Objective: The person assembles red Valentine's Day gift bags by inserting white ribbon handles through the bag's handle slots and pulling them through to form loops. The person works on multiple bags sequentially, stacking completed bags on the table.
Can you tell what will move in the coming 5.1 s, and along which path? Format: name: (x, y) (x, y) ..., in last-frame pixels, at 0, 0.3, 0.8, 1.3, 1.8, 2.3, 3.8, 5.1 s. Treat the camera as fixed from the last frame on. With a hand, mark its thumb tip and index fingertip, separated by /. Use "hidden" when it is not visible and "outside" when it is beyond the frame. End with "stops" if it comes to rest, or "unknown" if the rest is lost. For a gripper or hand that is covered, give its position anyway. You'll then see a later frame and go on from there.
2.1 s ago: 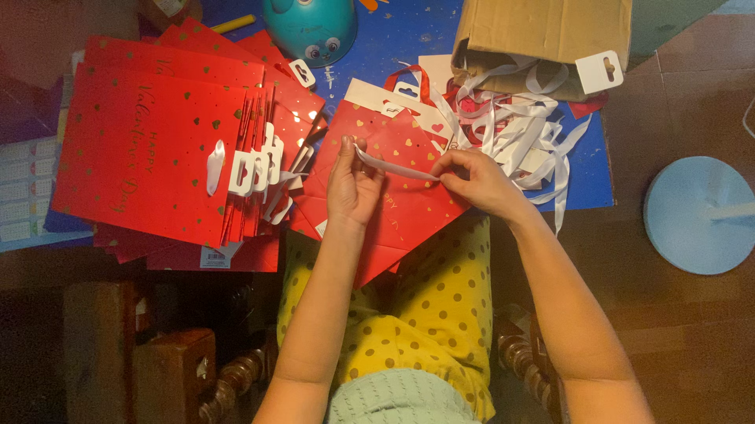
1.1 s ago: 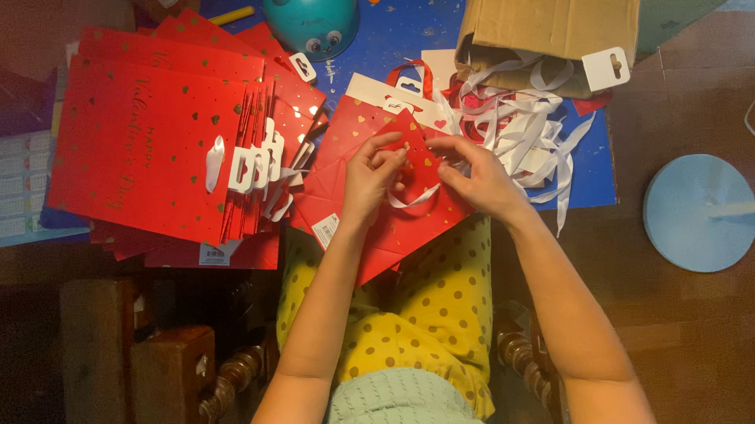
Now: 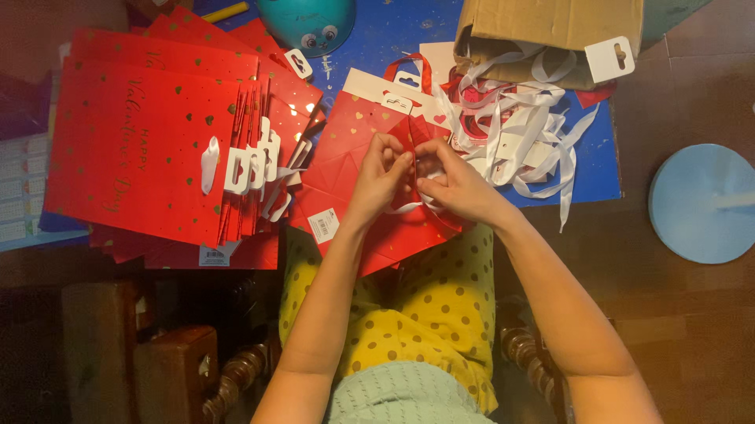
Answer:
red Valentine's gift bag: (382, 198) (385, 193) (388, 192) (395, 189) (400, 190) (400, 192) (402, 190) (410, 113)
white ribbon handle: (408, 206) (413, 201) (413, 179) (423, 180) (430, 178) (434, 180) (446, 163) hidden
left hand: (411, 151)/(401, 147) (414, 143)/(413, 141) (407, 144)/(410, 136) (412, 150)/(415, 145) (418, 148)/(424, 135) (422, 161)/(429, 144) (427, 130)/(427, 124) (424, 186)/(426, 169)
right hand: (422, 184)/(417, 159) (430, 159)/(421, 155) (444, 148)/(438, 145) (449, 149)/(442, 150) (464, 141)/(457, 139) (463, 145)/(455, 145) (471, 180)/(457, 184) (441, 211)/(443, 196)

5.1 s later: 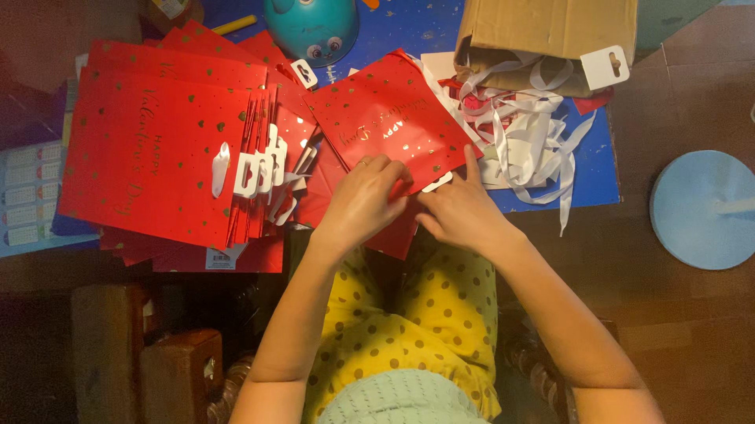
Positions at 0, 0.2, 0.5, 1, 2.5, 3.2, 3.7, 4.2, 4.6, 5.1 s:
red Valentine's gift bag: (389, 125) (397, 126) (394, 122) (391, 123) (397, 123) (407, 139) stops
white ribbon handle: hidden hidden (423, 210) (418, 209) (422, 213) (433, 219) (433, 222) stops
white ribbon handle: hidden hidden hidden (509, 138) hidden (410, 165) (398, 156) (427, 185) hidden hidden
left hand: (403, 196)/(405, 179) (407, 198)/(402, 190) (409, 186)/(407, 184) (404, 179)/(403, 177) (413, 176)/(413, 178) (382, 140)/(387, 140) (361, 121)/(365, 121) (444, 152)/(445, 149) (450, 161)/(449, 157) (453, 156)/(449, 156)
right hand: (422, 221)/(424, 205) (433, 232)/(430, 212) (480, 140)/(482, 118) (494, 127)/(502, 124) (421, 185)/(432, 182) (449, 179)/(460, 186) (447, 182)/(447, 171) (447, 184)/(450, 152) (451, 189)/(447, 154) (465, 170)/(455, 164)

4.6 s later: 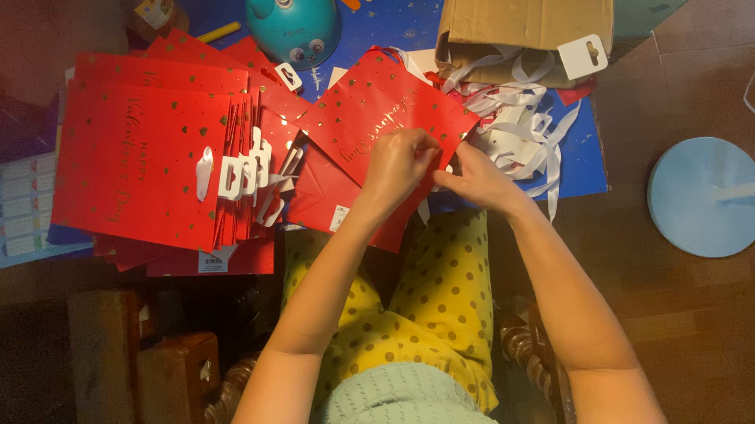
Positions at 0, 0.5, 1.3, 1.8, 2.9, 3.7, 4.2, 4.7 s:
red Valentine's gift bag: (387, 130) (386, 127) (387, 129) (387, 130) (379, 119) (392, 119) stops
white ribbon handle: hidden hidden (429, 164) (431, 162) (402, 144) (421, 149) (417, 136) (417, 124)
left hand: (434, 148)/(433, 145) (437, 144)/(434, 145) (416, 141)/(421, 138) (432, 192)/(427, 146) (391, 168)/(398, 140) (401, 169)/(407, 152) (399, 159)/(402, 139) (377, 137)/(379, 114)
right hand: (437, 177)/(433, 143) (451, 158)/(441, 153) (495, 130)/(491, 146) (509, 128)/(501, 137) (421, 191)/(413, 176) (412, 194)/(410, 173) (418, 174)/(410, 158) (423, 175)/(442, 149)

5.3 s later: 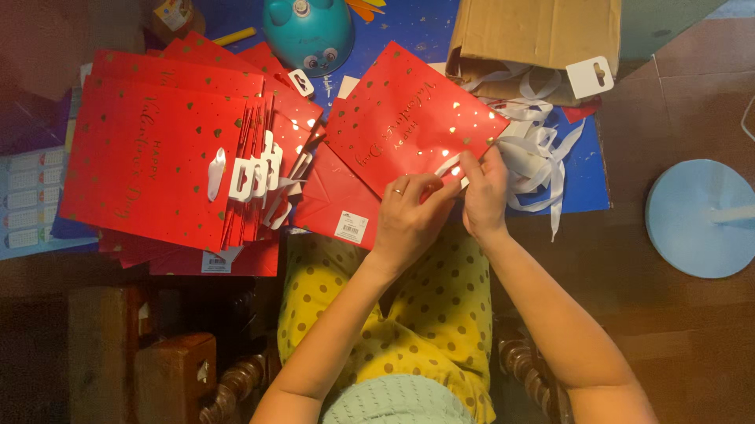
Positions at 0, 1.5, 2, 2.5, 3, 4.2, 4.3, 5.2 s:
red Valentine's gift bag: (415, 127) (189, 136) stops
red Valentine's gift bag: (348, 194) (334, 168) (363, 177) (367, 186) (371, 187) (366, 193) (368, 193) (377, 194)
white ribbon handle: (448, 164) (248, 159) stops
white ribbon handle: hidden hidden hidden hidden hidden (417, 172) (410, 170) (386, 167)
left hand: (447, 199)/(456, 180) (380, 192)/(382, 176) (405, 171)/(404, 167) (411, 173)/(400, 161) (413, 178)/(406, 165) (409, 177)/(408, 179) (393, 177)/(395, 176) (330, 169)/(337, 161)
right hand: (467, 151)/(467, 147) (396, 147)/(407, 110) (413, 172)/(422, 149) (463, 160)/(461, 153) (500, 106)/(506, 105) (426, 166)/(434, 165) (429, 164)/(435, 164) (439, 174)/(439, 159)

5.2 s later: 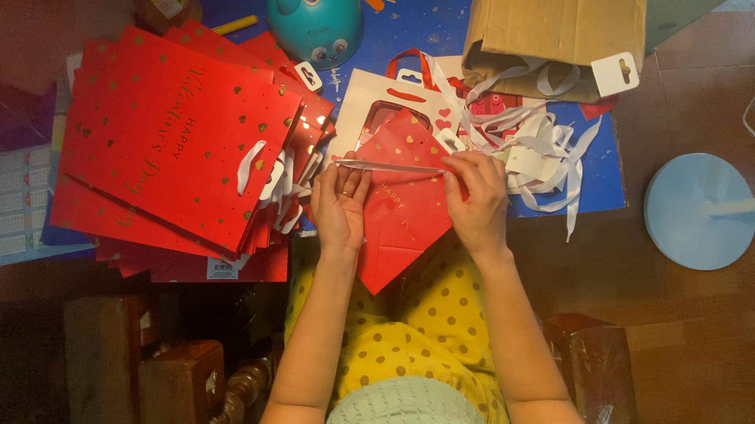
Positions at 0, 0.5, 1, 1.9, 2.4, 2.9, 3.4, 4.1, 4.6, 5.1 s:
red Valentine's gift bag: (389, 200) (392, 202) (386, 202) (386, 205) (381, 209) (381, 212) (382, 206) (386, 209) (391, 200) (405, 145)
white ribbon handle: (389, 167) (391, 195) (416, 211) (416, 203) (417, 218) (412, 220) (414, 217) (428, 173) (431, 168) hidden
left hand: (330, 169)/(337, 160) (337, 175)/(349, 165) (406, 235)/(413, 232) (386, 190)/(389, 181) (410, 166)/(410, 166) (405, 165)/(406, 161) (407, 160)/(401, 150) (406, 165)/(408, 143) (408, 152)/(412, 144) (455, 209)/(465, 207)
right hand: (446, 174)/(446, 160) (423, 210)/(429, 195) (442, 220)/(431, 201) (437, 213)/(432, 199) (444, 170)/(451, 150) (428, 187)/(422, 165) (420, 160)/(419, 158) (524, 130)/(519, 125) (488, 158)/(469, 150) (463, 182)/(466, 155)

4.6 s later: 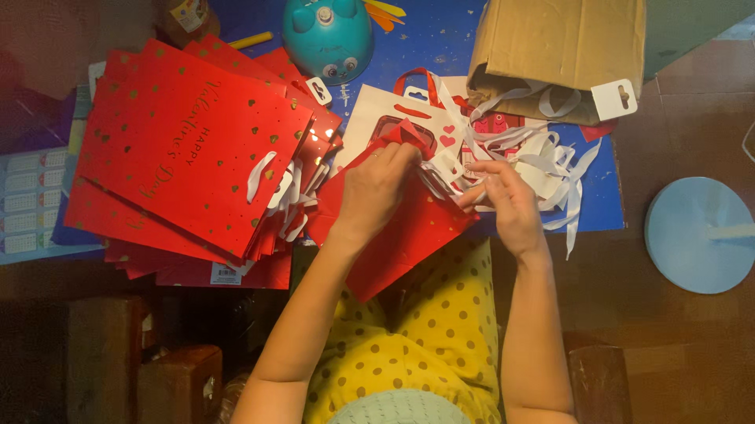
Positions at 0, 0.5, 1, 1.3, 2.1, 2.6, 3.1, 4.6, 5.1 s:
red Valentine's gift bag: (392, 212) (407, 160) (418, 171) (395, 165) (409, 154) (406, 151) (412, 147) (425, 155) (423, 154)
white ribbon handle: (432, 183) hidden hidden hidden (426, 204) (429, 204) hidden hidden hidden
white ribbon handle: hidden hidden hidden hidden (504, 164) (499, 199) (503, 236) (406, 176) (406, 175)
left hand: (409, 166)/(414, 159) (453, 223)/(462, 221) (434, 216)/(442, 210) (427, 251)/(422, 208) (400, 195)/(395, 198) (398, 202)/(401, 199) (403, 205)/(404, 201) (373, 138)/(377, 135) (381, 134)/(387, 124)
right hand: (488, 175)/(470, 166) (462, 197)/(465, 172) (439, 211)/(439, 196) (417, 238)/(422, 207) (505, 174)/(505, 165) (463, 192)/(469, 189) (422, 206)/(428, 204) (442, 214)/(434, 198) (440, 218)/(431, 200)

